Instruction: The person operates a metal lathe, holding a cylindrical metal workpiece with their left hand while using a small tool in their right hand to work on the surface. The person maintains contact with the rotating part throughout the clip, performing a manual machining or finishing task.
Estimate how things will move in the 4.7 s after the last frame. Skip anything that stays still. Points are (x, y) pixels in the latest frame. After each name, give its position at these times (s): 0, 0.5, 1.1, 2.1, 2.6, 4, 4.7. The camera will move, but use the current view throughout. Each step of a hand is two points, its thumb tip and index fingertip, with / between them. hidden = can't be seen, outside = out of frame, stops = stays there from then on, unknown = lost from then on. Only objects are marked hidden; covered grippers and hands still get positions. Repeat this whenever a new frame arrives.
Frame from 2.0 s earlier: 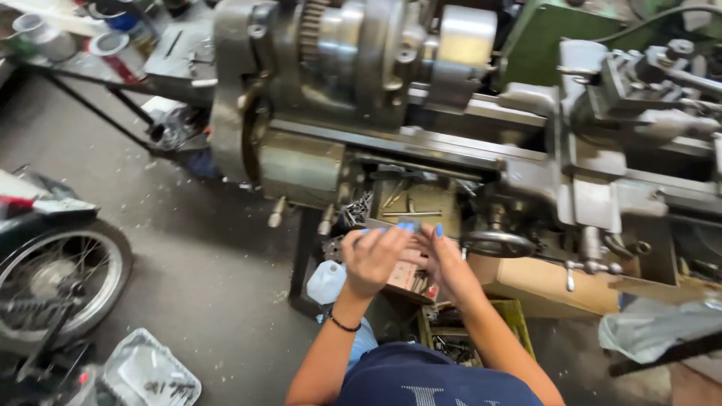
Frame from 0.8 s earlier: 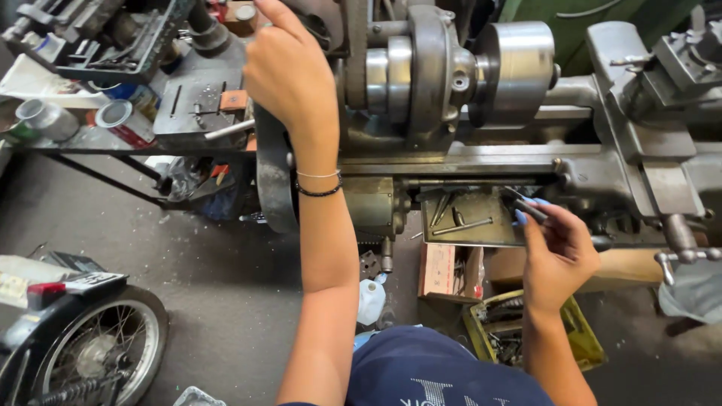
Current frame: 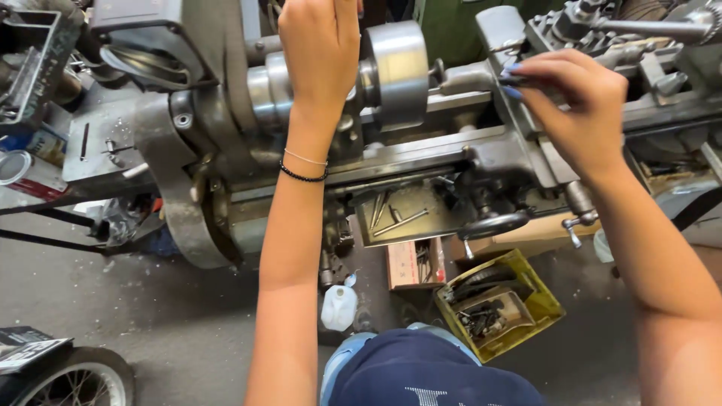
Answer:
small dark piece of sandpaper: (513, 80) (465, 41) (456, 53) (455, 59) stops
left hand: outside/(351, 23) outside outside/(373, 15) outside/(367, 31) stops
right hand: (515, 82)/(517, 71) (478, 41)/(471, 30) (470, 58)/(463, 47) (474, 65)/(462, 63) stops

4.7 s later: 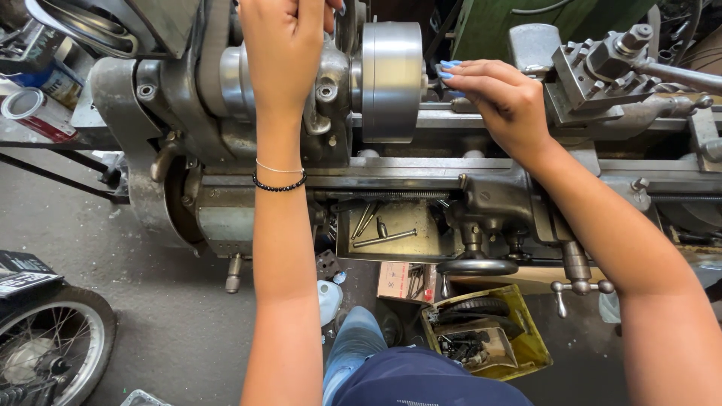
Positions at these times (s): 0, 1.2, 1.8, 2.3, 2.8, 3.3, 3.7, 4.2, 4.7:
small dark piece of sandpaper: (439, 72) (439, 72) (466, 58) (449, 66) (448, 70) (449, 78) stops
left hand: outside/(332, 26) outside/(332, 26) outside/(336, 21) outside/(337, 18) outside/(339, 27) outside/(342, 30) stops
right hand: (462, 85)/(449, 83) (466, 85)/(450, 85) (482, 63)/(476, 50) (464, 67)/(462, 55) (463, 78)/(461, 64) (465, 87)/(460, 74) (463, 83)/(462, 68) (463, 86)/(461, 73) (468, 89)/(462, 77)

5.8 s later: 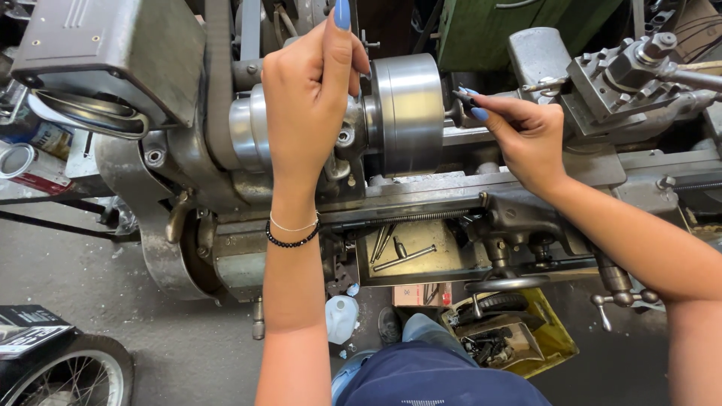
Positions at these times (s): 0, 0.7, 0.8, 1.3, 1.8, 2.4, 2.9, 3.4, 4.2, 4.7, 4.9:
small dark piece of sandpaper: (464, 98) (464, 99) (464, 98) (464, 98) (463, 99) (464, 99) (463, 98) (463, 98) (463, 98) (480, 83) (489, 82)
right hand: (478, 111)/(475, 98) (479, 111)/(475, 99) (478, 111)/(474, 99) (477, 111)/(474, 99) (483, 110)/(474, 100) (484, 111)/(475, 101) (485, 112)/(474, 102) (486, 110)/(475, 100) (486, 108)/(474, 101) (501, 80)/(494, 69) (505, 79)/(501, 67)

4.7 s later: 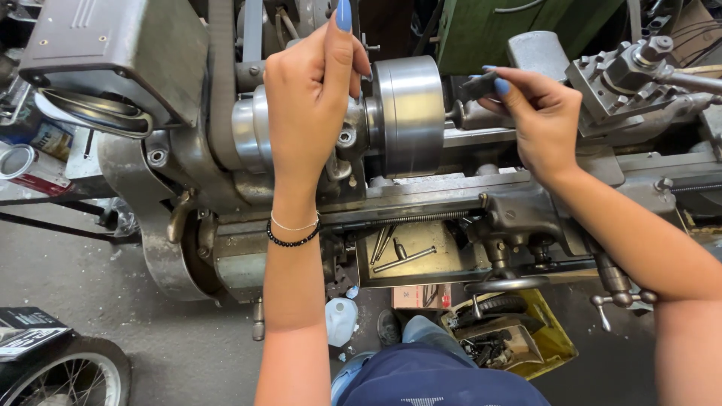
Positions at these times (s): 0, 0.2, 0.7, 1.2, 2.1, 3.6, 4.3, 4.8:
small dark piece of sandpaper: (479, 86) (488, 85) (493, 79) (486, 90) (465, 110) (462, 114) (461, 111) (492, 97)
right hand: (500, 83)/(493, 72) (505, 82)/(500, 70) (508, 81)/(504, 65) (493, 95)/(494, 85) (484, 113)/(469, 109) (478, 121)/(464, 116) (480, 122)/(464, 118) (509, 91)/(495, 82)

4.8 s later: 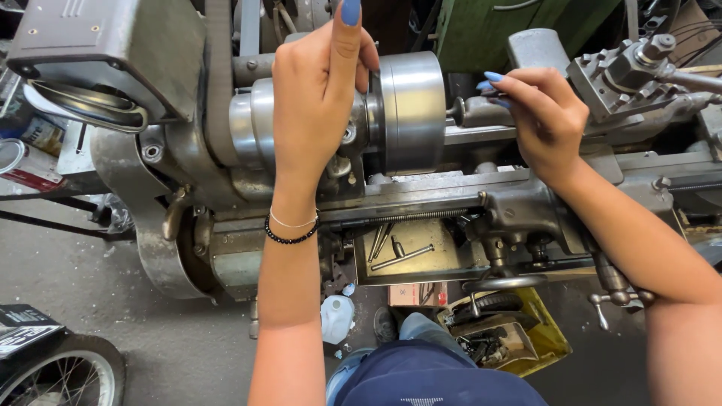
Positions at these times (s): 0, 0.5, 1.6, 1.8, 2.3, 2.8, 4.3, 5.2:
left hand: (347, 15)/(372, 79) (349, 13)/(369, 81) (339, 2)/(363, 73) (342, 3)/(362, 74) (344, 5)/(361, 75) (344, 5)/(361, 75) (342, 5)/(361, 73) (337, 4)/(362, 72)
right hand: (511, 88)/(497, 78) (503, 97)/(493, 90) (479, 107)/(455, 101) (483, 108)/(456, 101) (485, 111)/(458, 103) (493, 104)/(461, 102) (495, 110)/(463, 106) (494, 112)/(463, 108)

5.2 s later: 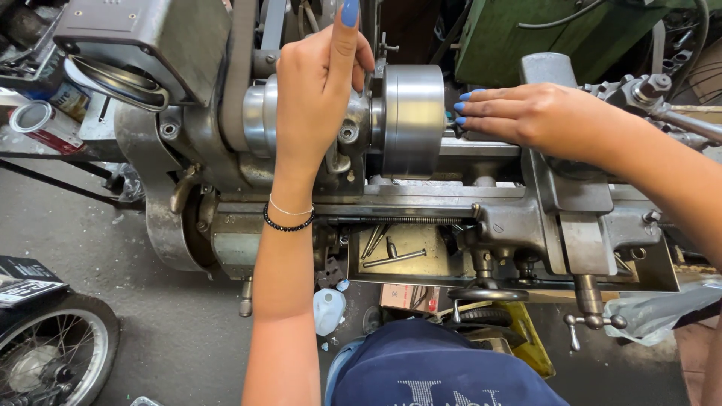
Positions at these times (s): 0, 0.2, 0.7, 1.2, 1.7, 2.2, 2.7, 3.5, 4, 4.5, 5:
small dark piece of sandpaper: hidden hidden hidden hidden (496, 81) hidden hidden (513, 60) (496, 92) (482, 91) (460, 117)
right hand: (495, 130)/(465, 122) (495, 131)/(466, 122) (495, 131)/(467, 122) (497, 129)/(466, 120) (509, 89)/(495, 76) (486, 112)/(461, 115) (490, 120)/(462, 113) (529, 64)/(512, 42) (497, 102)/(492, 82) (495, 96)/(479, 85) (506, 110)/(467, 111)

